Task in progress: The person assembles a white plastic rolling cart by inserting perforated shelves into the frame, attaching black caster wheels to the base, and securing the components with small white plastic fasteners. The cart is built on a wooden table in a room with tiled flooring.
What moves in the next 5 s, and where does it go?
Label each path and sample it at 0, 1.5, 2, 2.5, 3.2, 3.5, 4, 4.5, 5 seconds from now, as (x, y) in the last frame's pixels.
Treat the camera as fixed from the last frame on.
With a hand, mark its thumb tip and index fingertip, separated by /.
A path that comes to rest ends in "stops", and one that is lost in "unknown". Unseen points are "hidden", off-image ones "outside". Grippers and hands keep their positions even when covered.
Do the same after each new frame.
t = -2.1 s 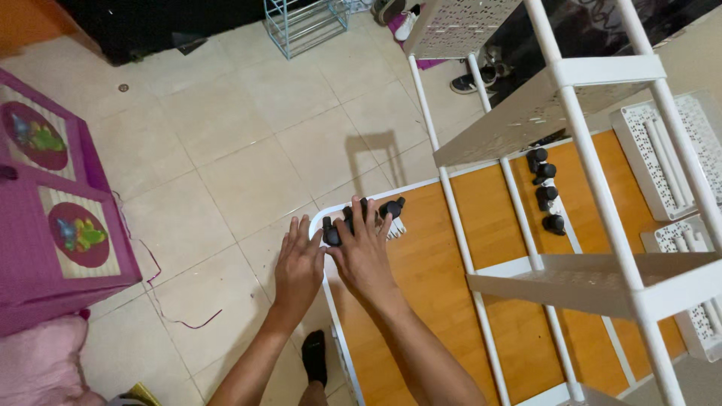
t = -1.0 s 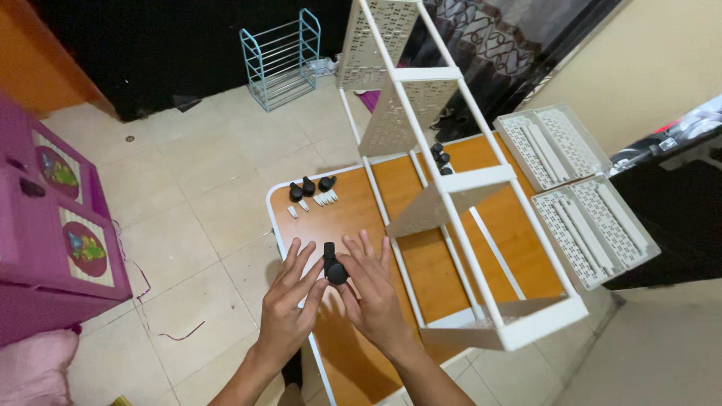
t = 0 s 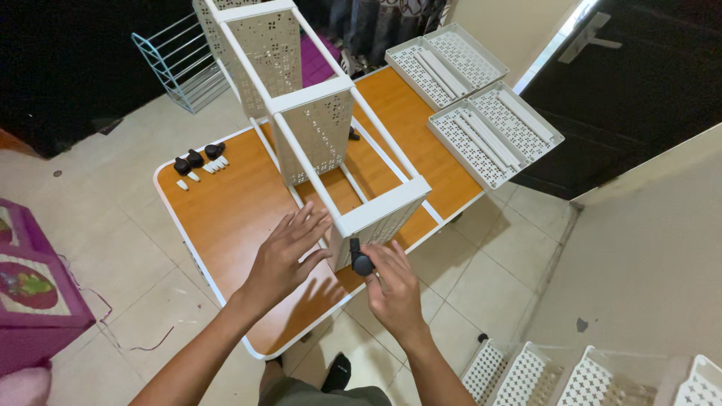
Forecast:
white plastic shelf cart frame: (289, 90) (292, 96) (295, 94) (295, 98) (282, 100) (292, 105) stops
black caster wheel: (361, 263) (360, 246) (361, 246) (362, 247) (340, 270) stops
black caster wheel: (182, 167) (182, 167) (182, 167) (182, 167) (182, 167) (182, 167) (182, 167) (171, 189) (153, 192)
left hand: (327, 255)/(330, 219) (336, 243)/(348, 216) (338, 241)/(349, 216) (342, 245)/(353, 215) (304, 247)/(314, 216) (217, 221)/(216, 196) (166, 202)/(163, 181) (159, 200)/(158, 181) (138, 193)/(126, 166)
right hand: (369, 274)/(365, 249) (358, 267)/(356, 250) (360, 263)/(362, 253) (365, 269)/(369, 251) (306, 300)/(299, 292) (230, 265)/(229, 262) (165, 200)/(171, 183) (167, 196)/(168, 177) (150, 191)/(159, 181)

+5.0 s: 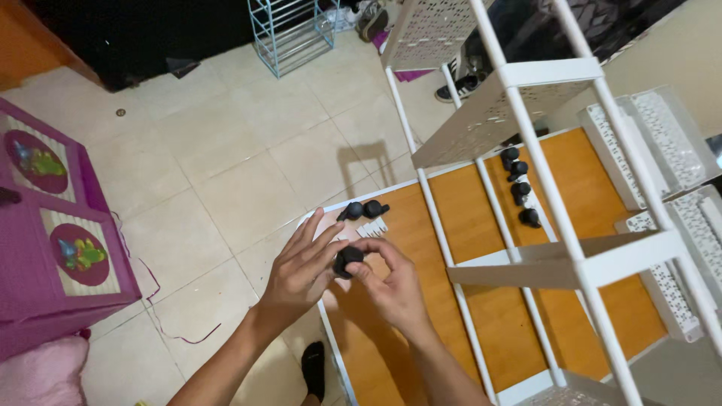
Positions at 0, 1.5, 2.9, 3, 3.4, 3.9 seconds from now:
white plastic shelf cart frame: (528, 175) (528, 175) (521, 163) (519, 162) (482, 158) (456, 155)
black caster wheel: (347, 262) outside outside outside outside outside
left hand: (337, 267)/(344, 239) outside outside outside outside outside
right hand: (351, 266)/(356, 249) outside outside outside outside outside

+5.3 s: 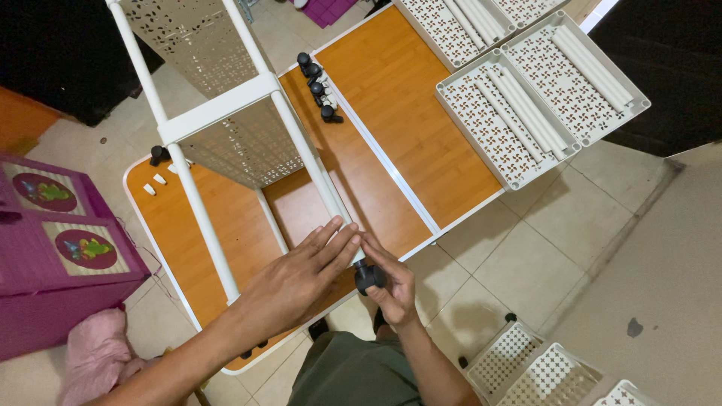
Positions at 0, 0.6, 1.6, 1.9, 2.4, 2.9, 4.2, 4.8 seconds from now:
white plastic shelf cart frame: (223, 101) (223, 97) (216, 111) (214, 136) (213, 139) (189, 149) (163, 138) (209, 120)
black caster wheel: (369, 277) (369, 278) (375, 276) (376, 281) (373, 275) (364, 283) (337, 302) (337, 302)
left hand: (326, 280)/(357, 234) (342, 289)/(358, 236) (347, 295)/(354, 241) (326, 302)/(327, 264) (286, 315)/(277, 278) (279, 331)/(254, 288) (274, 316)/(262, 277) (280, 298)/(285, 264)
right hand: (367, 287)/(364, 242) (372, 288)/(363, 241) (377, 290)/(367, 238) (367, 302)/(372, 242) (354, 289)/(363, 236) (333, 292)/(349, 231) (271, 315)/(237, 300) (327, 279)/(309, 253)

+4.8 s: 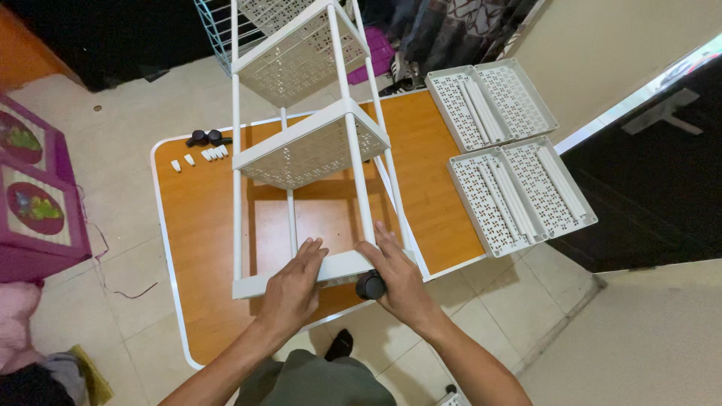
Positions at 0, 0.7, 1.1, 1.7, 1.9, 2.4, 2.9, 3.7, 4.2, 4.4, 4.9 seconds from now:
white plastic shelf cart frame: (307, 113) (308, 115) (308, 114) (298, 122) (296, 126) (281, 135) (281, 135) (275, 127) (287, 113) (290, 106) (290, 91)
left hand: (306, 283)/(322, 253) (315, 286)/(331, 256) (314, 287)/(329, 260) (316, 289)/(332, 259) (326, 288)/(338, 254) (304, 315)/(283, 252) (288, 329)/(259, 278) (268, 317)/(273, 280) (283, 311)/(289, 270) (288, 302)/(296, 273) (301, 288)/(310, 248)
right hand: (363, 273)/(360, 245) (377, 273)/(376, 246) (366, 286)/(376, 248) (373, 276)/(375, 246) (376, 298)/(385, 243) (320, 316)/(312, 256) (309, 305)/(283, 269) (305, 307)/(288, 291) (337, 299)/(322, 274) (343, 289)/(336, 264) (343, 271)/(348, 234)

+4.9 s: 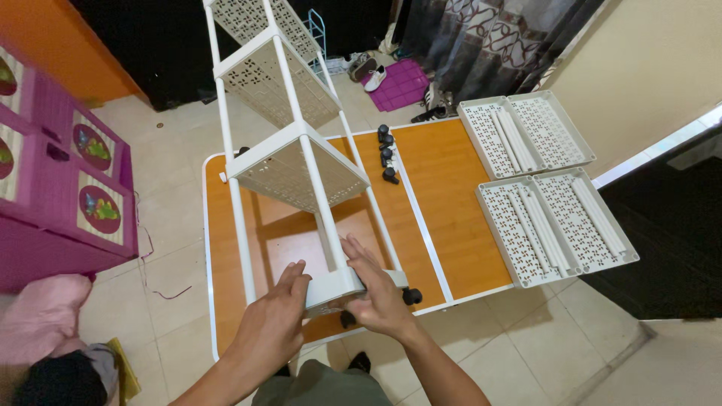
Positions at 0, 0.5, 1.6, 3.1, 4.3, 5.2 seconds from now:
white plastic shelf cart frame: (291, 130) (306, 133) (309, 142) (317, 128) stops
black caster wheel: (227, 165) (227, 165) (227, 165) (241, 178) (162, 193) (294, 329)
left hand: (291, 318)/(303, 278) (324, 303)/(342, 262) (353, 298)/(348, 253) (247, 196)/(243, 185) (160, 204)/(143, 184) (280, 336)/(267, 315)
right hand: (334, 304)/(341, 267) (366, 287)/(368, 252) (367, 289)/(406, 240) (254, 200)/(257, 181) (190, 210)/(201, 182) (312, 323)/(346, 304)

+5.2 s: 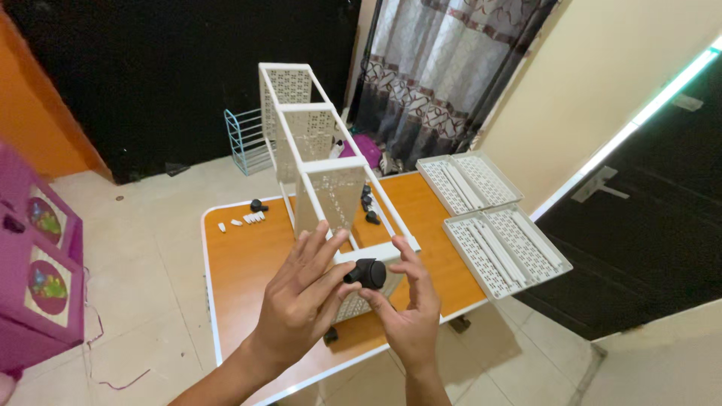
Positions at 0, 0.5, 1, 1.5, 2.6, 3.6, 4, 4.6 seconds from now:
black caster wheel: (368, 273) (405, 327) (381, 324) (369, 312) (359, 310) (356, 304) stops
left hand: (351, 286)/(348, 263) (388, 332)/(386, 309) (364, 320)/(365, 290) (341, 301)/(356, 266) (343, 303)/(352, 275) (344, 300)/(354, 273) (339, 304)/(351, 276) (337, 305)/(352, 279)
right hand: (363, 289)/(390, 269) (393, 346)/(421, 308) (370, 336)/(387, 308) (356, 326)/(376, 302) (364, 328)/(377, 300) (365, 326)/(365, 294) (361, 328)/(360, 299) (359, 329)/(361, 303)

